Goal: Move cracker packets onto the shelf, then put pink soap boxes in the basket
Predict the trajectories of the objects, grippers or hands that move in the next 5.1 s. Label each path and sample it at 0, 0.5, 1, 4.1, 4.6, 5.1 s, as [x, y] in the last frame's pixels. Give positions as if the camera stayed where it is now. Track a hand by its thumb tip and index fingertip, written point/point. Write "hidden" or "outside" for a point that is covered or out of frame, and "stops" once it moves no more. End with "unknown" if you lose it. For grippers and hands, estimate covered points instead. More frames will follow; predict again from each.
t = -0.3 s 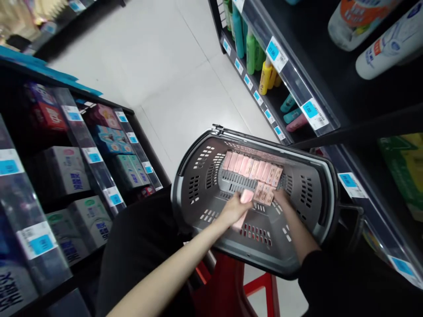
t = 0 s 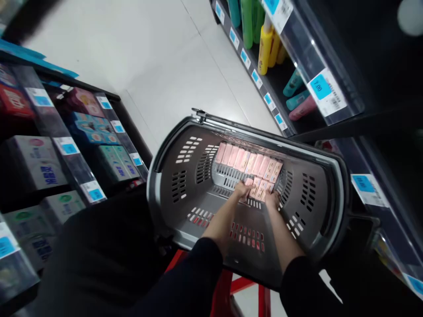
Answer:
pink soap box: hidden hidden hidden hidden outside [241, 214]
left hand: [252, 181]/[249, 180] [255, 179]/[249, 176] [256, 182]/[251, 177] outside outside/[230, 285] unknown

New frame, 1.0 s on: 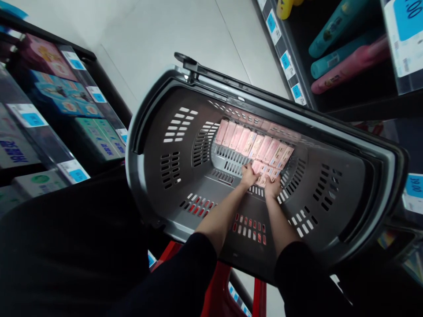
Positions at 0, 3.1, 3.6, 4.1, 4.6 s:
pink soap box: hidden hidden outside [242, 206] [247, 169]
left hand: [259, 169]/[253, 163] outside outside/[228, 304] unknown

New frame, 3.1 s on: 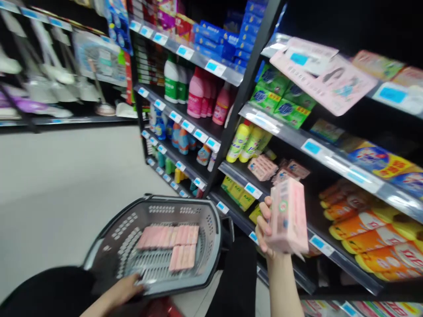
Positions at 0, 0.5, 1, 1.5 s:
pink soap box: [288, 216] [175, 266] stops
left hand: [151, 284]/[145, 282] [177, 272]/[174, 262] unknown
right hand: [289, 210]/[270, 205] [174, 279]/[177, 269] [186, 261]/[186, 259] [183, 272]/[184, 271]

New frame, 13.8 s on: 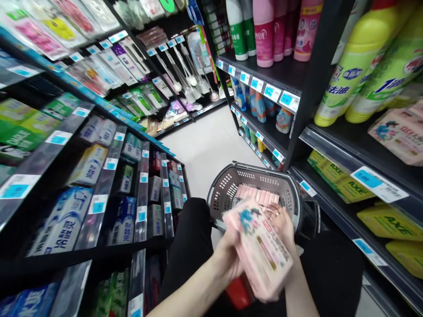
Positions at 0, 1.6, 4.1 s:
pair of pink soap boxes: [259, 247] [245, 204] [239, 207]
left hand: [242, 237]/[273, 217] [247, 203]/[247, 204] unknown

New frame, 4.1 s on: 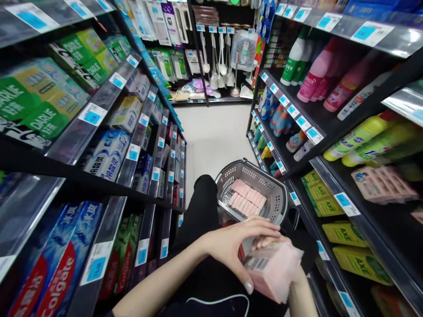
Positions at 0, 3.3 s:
pink soap box: [272, 269] [237, 188]
right hand: [276, 246]/[258, 250] [419, 207]/outside

